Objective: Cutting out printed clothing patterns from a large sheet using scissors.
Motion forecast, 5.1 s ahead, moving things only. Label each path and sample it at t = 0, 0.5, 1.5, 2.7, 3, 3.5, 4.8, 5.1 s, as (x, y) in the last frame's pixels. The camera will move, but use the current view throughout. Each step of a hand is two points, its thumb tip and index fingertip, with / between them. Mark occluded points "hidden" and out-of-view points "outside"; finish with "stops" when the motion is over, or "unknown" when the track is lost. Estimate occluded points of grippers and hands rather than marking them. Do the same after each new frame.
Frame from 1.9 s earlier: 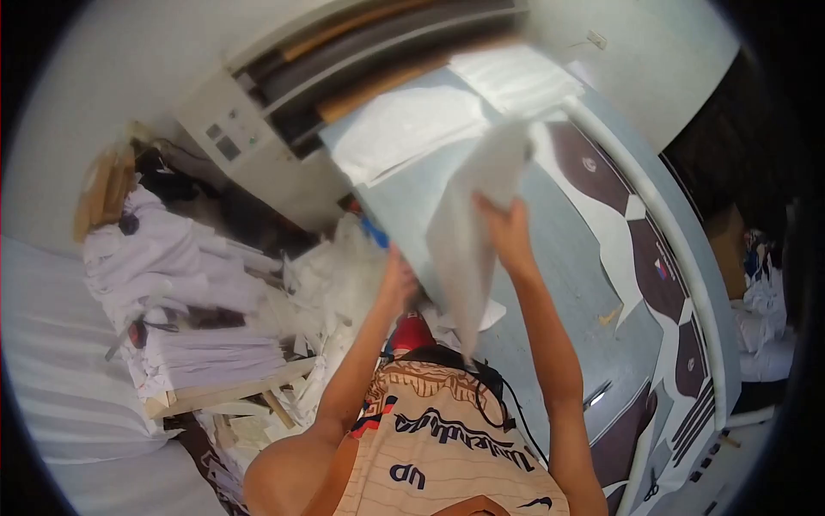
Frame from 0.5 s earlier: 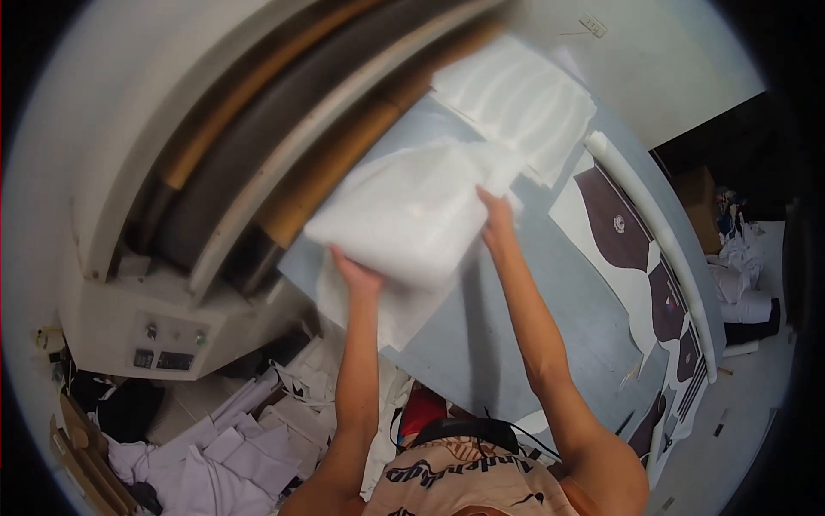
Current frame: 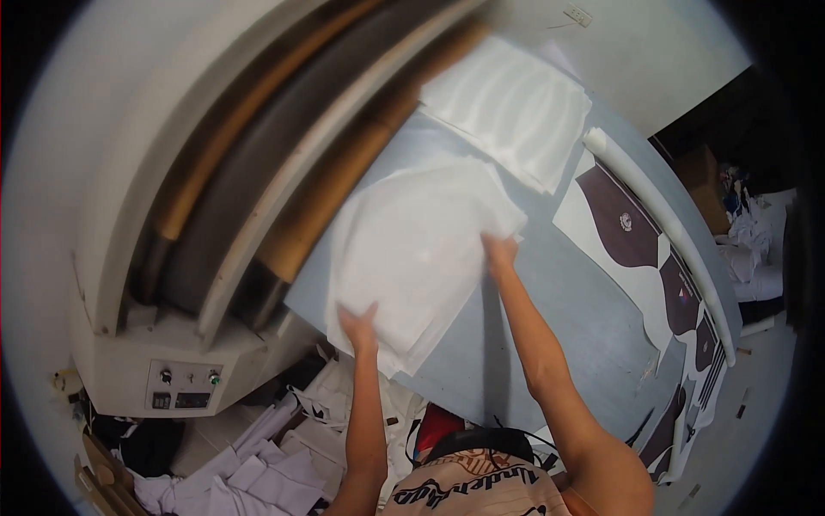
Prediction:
white fabric panel: (415, 258) (421, 259) (446, 278) stops
small white paper scrap: hidden hidden (525, 419) (577, 477) hidden hidden hidden hidden
cut-out brown printed pattern piece: (663, 432) (663, 432) (663, 432) (663, 432) (654, 451) (650, 480) outside outside
left hand: (376, 303)/(348, 294) (375, 328)/(330, 319) (361, 230)/(351, 212) (498, 438)/(497, 428) (533, 442)/(533, 432) (504, 432)/(502, 427) (550, 421)/(548, 415) (557, 421)/(554, 416)
right hand: (482, 232)/(491, 226) (502, 237)/(521, 229) (543, 425)/(557, 417) (578, 481)/(570, 483) (601, 468)/(590, 469) (615, 512)/(611, 511) outside outside

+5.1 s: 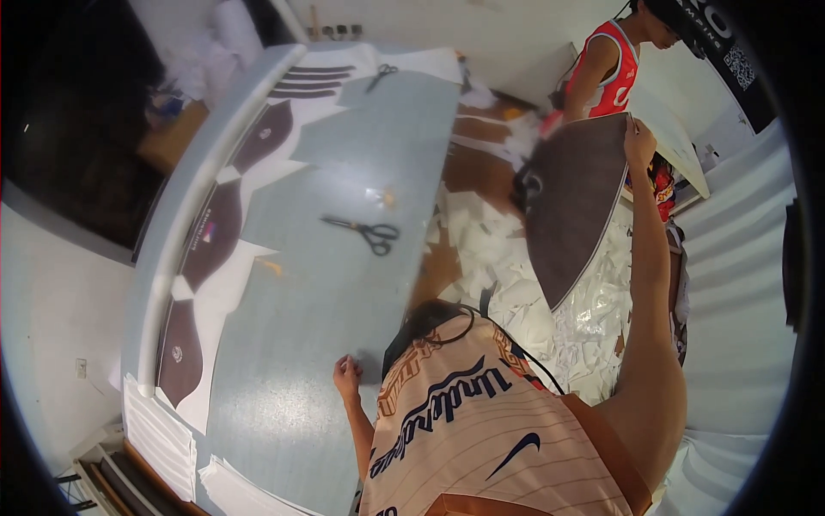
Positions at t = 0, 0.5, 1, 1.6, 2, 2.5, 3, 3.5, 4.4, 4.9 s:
cut-out brown printed pattern piece: (574, 196) (586, 211) (601, 197) (564, 199) (536, 183) hidden hidden hidden hidden hidden
large black scissors: (363, 231) (363, 231) (363, 231) (363, 231) (363, 231) (370, 243) (363, 237) (323, 206) (272, 208) (270, 205)
left hand: (348, 357)/(349, 356) (346, 355)/(346, 357) (348, 354)/(346, 359) (349, 356)/(348, 358) (350, 356)/(351, 358) (336, 330)/(339, 333) (280, 275)/(290, 274) (279, 253)/(260, 259) stops
right hand: (628, 115)/(631, 117) (664, 148)/(667, 151) (655, 128)/(658, 128) (608, 93)/(611, 92) (596, 93)/(600, 89) (400, 263)/(394, 251) (384, 255)/(379, 239) (335, 204)/(342, 198) (276, 201)/(276, 193) (273, 198)/(270, 190)

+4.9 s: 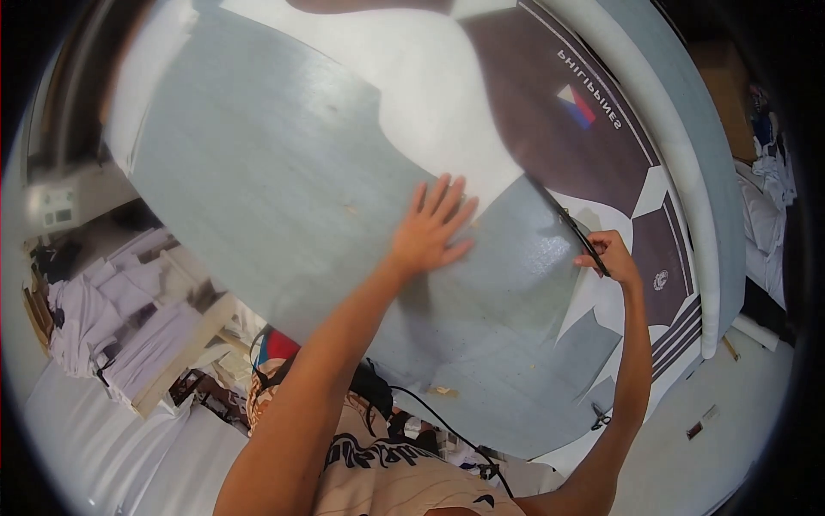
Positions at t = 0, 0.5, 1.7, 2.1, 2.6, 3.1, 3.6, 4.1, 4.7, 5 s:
large black scissors: (572, 228) (559, 230) (508, 129) (519, 112) (529, 79) (527, 48) (497, 23) (500, 19) stops
right hand: (574, 262)/(589, 258) (551, 250)/(566, 255) (494, 137)/(510, 161) (504, 115)/(525, 138) (520, 84)/(542, 97) (529, 58)/(552, 61) (504, 33)/(520, 34) (506, 27)/(522, 25) (515, 25)/(533, 19) (515, 23)/(531, 21)

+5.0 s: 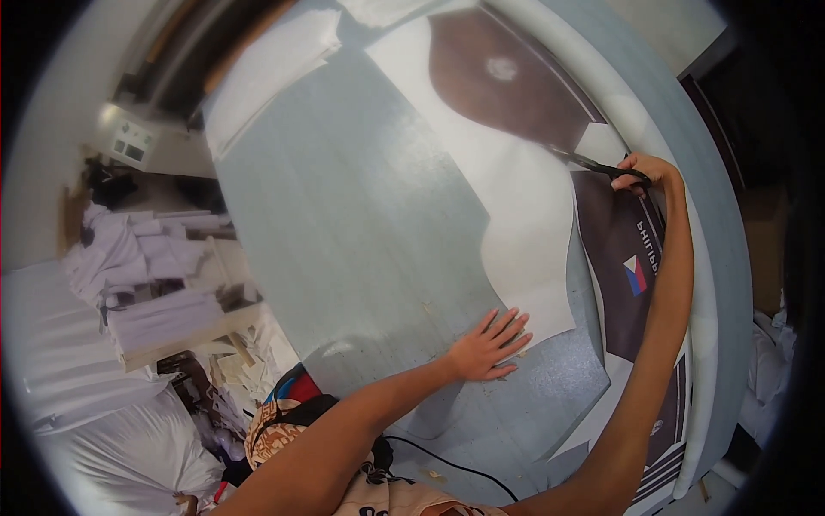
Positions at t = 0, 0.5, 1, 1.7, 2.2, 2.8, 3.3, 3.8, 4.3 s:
large black scissors: (603, 169) (606, 173) (605, 171) (602, 168) (602, 166) (588, 153) (573, 156) (513, 148) (467, 146)
right hand: (615, 188)/(628, 187) (616, 182)/(624, 195) (611, 180)/(621, 194) (601, 174)/(613, 189) (605, 180)/(616, 186) (588, 167)/(599, 172) (550, 162)/(565, 163) (508, 151)/(515, 165) (455, 149)/(475, 167)

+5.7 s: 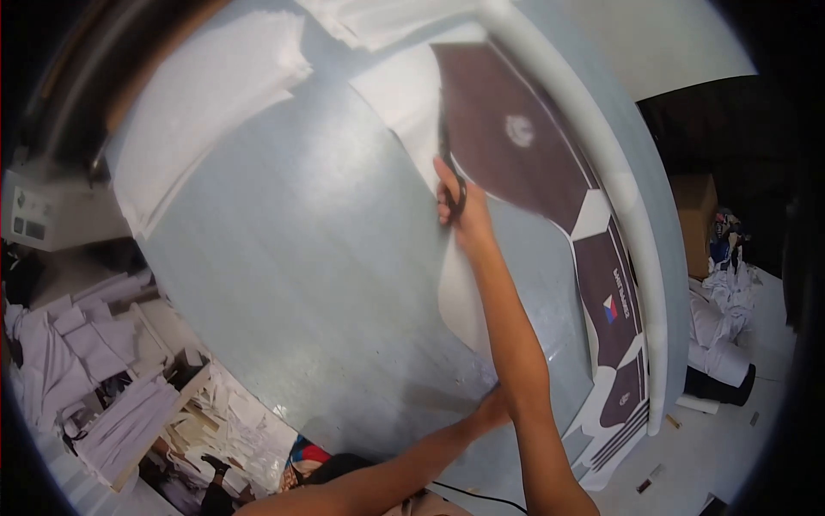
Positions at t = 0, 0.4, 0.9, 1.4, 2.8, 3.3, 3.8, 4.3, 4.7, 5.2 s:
large black scissors: (449, 165) (451, 143) (425, 195) (409, 336) (443, 145) (456, 138) (458, 132) (463, 121) (514, 143) (530, 496)
long curved white paper offcut: (454, 264) (454, 264) (454, 264) (454, 264) (422, 162) (433, 163) (436, 171) (452, 202) (467, 223) (482, 314)
left hand: (532, 403)/(538, 387) (527, 399)/(536, 383) (425, 380)/(431, 372) (407, 108)/(403, 79) (395, 109)/(386, 90) (396, 111)/(387, 87) (394, 112)/(385, 88) (395, 112)/(386, 87) (404, 114)/(384, 85) (476, 392)/(491, 369)
right hand: (435, 164)/(445, 191) (436, 139)/(448, 168) (406, 193)/(413, 219) (395, 393)/(416, 397) (430, 148)/(439, 174) (444, 146)/(456, 170) (442, 139)/(458, 162) (446, 119)/(462, 141) (497, 163)/(506, 184) (511, 504)/outside

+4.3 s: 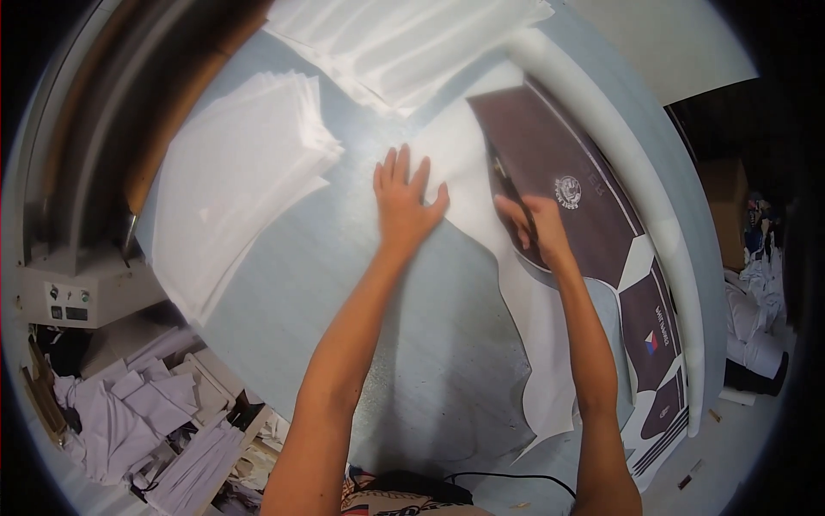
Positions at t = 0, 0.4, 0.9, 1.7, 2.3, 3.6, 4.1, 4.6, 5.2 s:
large black scissors: (516, 200) (570, 229) (572, 514) outside outside outside stops
long curved white paper offcut: (503, 258) (523, 290) (545, 393) (506, 496) hidden hidden hidden hidden hidden
left hand: (441, 187)/(428, 160) (451, 188)/(425, 156) (529, 433)/(543, 410) (497, 502)/(514, 483) (492, 429)/(490, 420) (400, 435)/(389, 433) stops
right hand: (498, 201)/(515, 221) (553, 255)/(561, 270) outside outside outside outside stops

